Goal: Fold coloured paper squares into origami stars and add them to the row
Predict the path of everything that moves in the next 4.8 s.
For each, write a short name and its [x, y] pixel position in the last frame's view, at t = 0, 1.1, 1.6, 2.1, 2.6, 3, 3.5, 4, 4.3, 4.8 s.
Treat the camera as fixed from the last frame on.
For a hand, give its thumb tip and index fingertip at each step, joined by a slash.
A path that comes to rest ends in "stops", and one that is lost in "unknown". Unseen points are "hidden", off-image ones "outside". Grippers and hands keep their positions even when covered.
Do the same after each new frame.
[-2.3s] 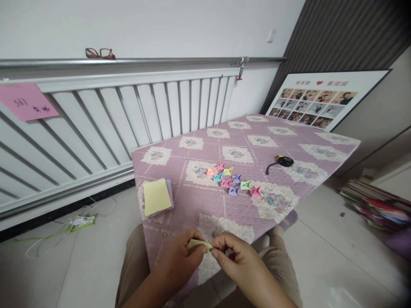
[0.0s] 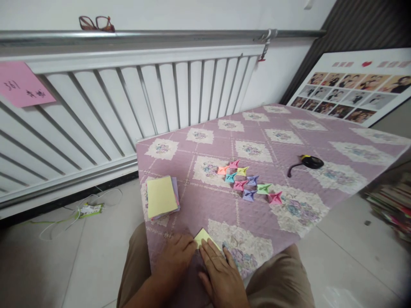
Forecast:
folded pale yellow origami paper: [204, 239] [202, 241] [202, 241] [202, 241] [202, 239] [207, 244] [209, 254] [208, 263] [208, 265] [211, 258]
left hand: [190, 249]/[197, 248] [194, 245]/[196, 247] [195, 246]/[196, 245] [195, 248]/[197, 246] [193, 240]/[199, 237] [194, 256]/[206, 236] [197, 262]/[206, 259] [196, 268]/[202, 274] [198, 273]/[197, 276] [204, 256]/[201, 257]
right hand: [206, 269]/[197, 247] [209, 249]/[207, 245] [210, 249]/[207, 247] [210, 241]/[208, 245] [209, 239]/[206, 244] [210, 243]/[215, 254] [213, 248]/[215, 251] [223, 271]/[210, 275] [218, 271]/[217, 280] [214, 253]/[223, 264]

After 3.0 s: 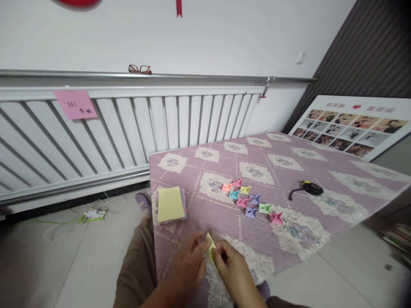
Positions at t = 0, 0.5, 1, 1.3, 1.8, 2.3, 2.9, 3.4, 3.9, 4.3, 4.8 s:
folded pale yellow origami paper: [211, 249] [212, 260] [211, 265] [211, 265] [215, 259] [217, 266] [219, 262] [216, 265] [208, 261] stops
left hand: [199, 259]/[211, 241] [201, 266]/[209, 264] [200, 269]/[206, 275] [203, 271]/[202, 273] [209, 257]/[206, 258] [210, 261]/[210, 241] [219, 273]/[221, 278] [206, 257]/[206, 261] [198, 257]/[199, 257] [199, 257]/[200, 259] [198, 260]/[199, 265]
right hand: [214, 248]/[218, 259] [217, 254]/[218, 257] [224, 274]/[213, 277] [220, 271]/[220, 280] [218, 253]/[225, 266] [218, 250]/[217, 261] [225, 244]/[223, 258] [216, 249]/[218, 260] [216, 259]/[212, 250] [217, 262]/[214, 262] [217, 264]/[216, 268]

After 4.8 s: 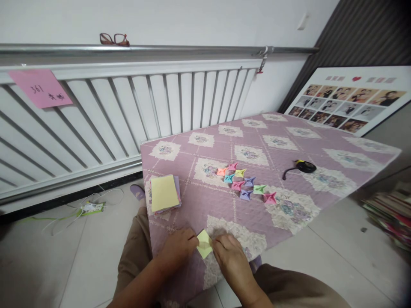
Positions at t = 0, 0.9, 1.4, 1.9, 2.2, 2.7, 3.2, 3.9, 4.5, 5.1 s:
left hand: [194, 244]/[196, 248] [194, 253]/[200, 245] [193, 250]/[192, 246] [200, 247]/[200, 247] [197, 241]/[200, 246] [197, 242]/[199, 242] [200, 253]/[201, 247] [194, 245]/[197, 246] [194, 239]/[193, 243] [194, 238]/[194, 240]
right hand: [213, 245]/[212, 249] [211, 259]/[203, 249] [207, 261]/[205, 249] [211, 253]/[207, 247] [212, 244]/[208, 248] [213, 241]/[211, 246] [211, 256]/[204, 248] [213, 247]/[210, 248] [212, 240]/[215, 248] [215, 238]/[215, 240]

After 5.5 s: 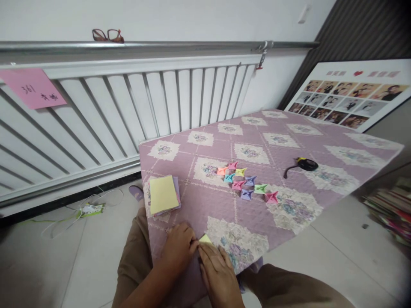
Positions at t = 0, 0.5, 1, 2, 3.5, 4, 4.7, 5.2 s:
folded pale yellow origami paper: [205, 241] [204, 242] [206, 244] [205, 239] [209, 246] [209, 247] [208, 243] [210, 250]
left hand: [194, 239]/[194, 241] [193, 239]/[197, 241] [200, 246]/[202, 244] [201, 238]/[204, 241] [197, 251]/[203, 254] [206, 257]/[209, 260] [207, 251]/[209, 240] [209, 256]/[208, 218]
right hand: [205, 259]/[197, 248] [212, 245]/[210, 244] [210, 248]/[207, 242] [211, 240]/[210, 244] [221, 255]/[207, 252] [212, 251]/[215, 261] [214, 244]/[213, 253] [211, 244]/[214, 252]

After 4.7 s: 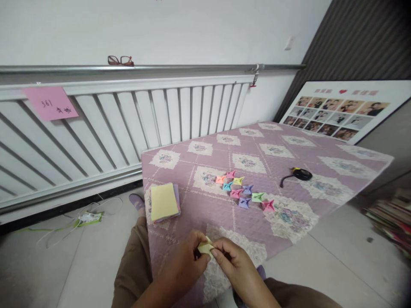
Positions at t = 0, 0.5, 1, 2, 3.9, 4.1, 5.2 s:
left hand: [206, 257]/[208, 246] [207, 262]/[207, 224] [212, 259]/[212, 267] [214, 257]/[217, 265] [201, 252]/[201, 256] [198, 254]/[198, 259] [199, 274]/[204, 256]
right hand: [212, 248]/[211, 257] [208, 247]/[212, 256] [212, 239]/[212, 250] [215, 239]/[214, 248] [214, 252]/[212, 257] [215, 254]/[213, 261] [212, 273]/[203, 259]

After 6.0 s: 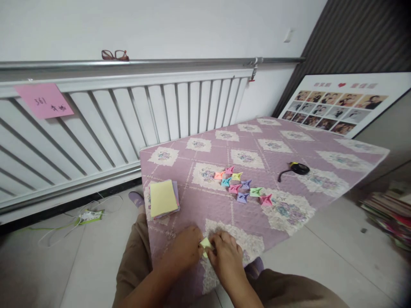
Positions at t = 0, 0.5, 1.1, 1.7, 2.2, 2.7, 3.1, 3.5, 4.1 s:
left hand: [200, 248]/[201, 244] [201, 251]/[200, 251] [201, 246]/[202, 249] [199, 253]/[200, 257] [197, 246]/[197, 252] [197, 246]/[197, 250] [196, 245]/[197, 248] [196, 246]/[197, 249] [199, 253]/[201, 251]
right hand: [212, 248]/[210, 243] [212, 249]/[209, 251] [210, 246]/[209, 250] [212, 252]/[209, 255] [211, 245]/[211, 250] [211, 244]/[212, 251] [209, 259]/[202, 249] [213, 265]/[204, 251] [213, 249]/[210, 248]

